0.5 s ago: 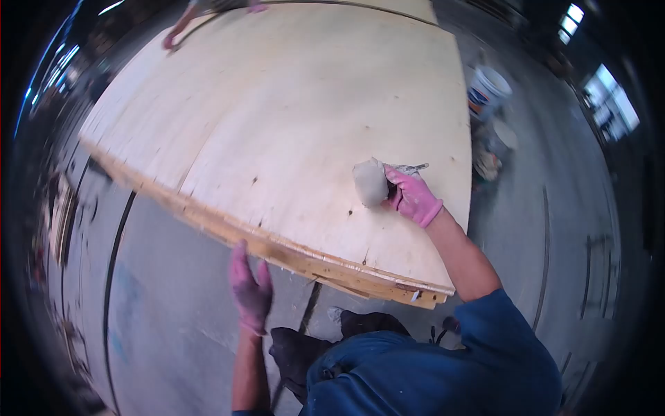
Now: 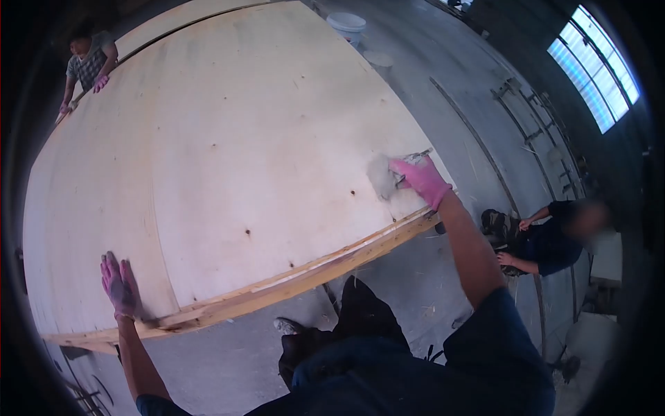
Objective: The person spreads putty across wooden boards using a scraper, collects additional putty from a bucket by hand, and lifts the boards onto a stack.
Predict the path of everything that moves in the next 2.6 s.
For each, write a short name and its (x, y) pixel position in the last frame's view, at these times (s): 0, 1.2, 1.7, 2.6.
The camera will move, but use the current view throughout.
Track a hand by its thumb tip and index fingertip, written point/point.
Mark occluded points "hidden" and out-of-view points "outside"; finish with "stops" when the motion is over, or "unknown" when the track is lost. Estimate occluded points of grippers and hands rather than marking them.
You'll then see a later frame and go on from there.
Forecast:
putty scraper loaded with gray putty: (391, 175) (170, 118) (158, 235) (99, 311)
left hand: (122, 266)/(107, 254) (79, 247)/(68, 245) (73, 264)/(66, 255) (69, 298)/(57, 286)
right hand: (392, 162)/(389, 159) (160, 106)/(170, 100) (161, 242)/(167, 231) (96, 309)/(100, 305)

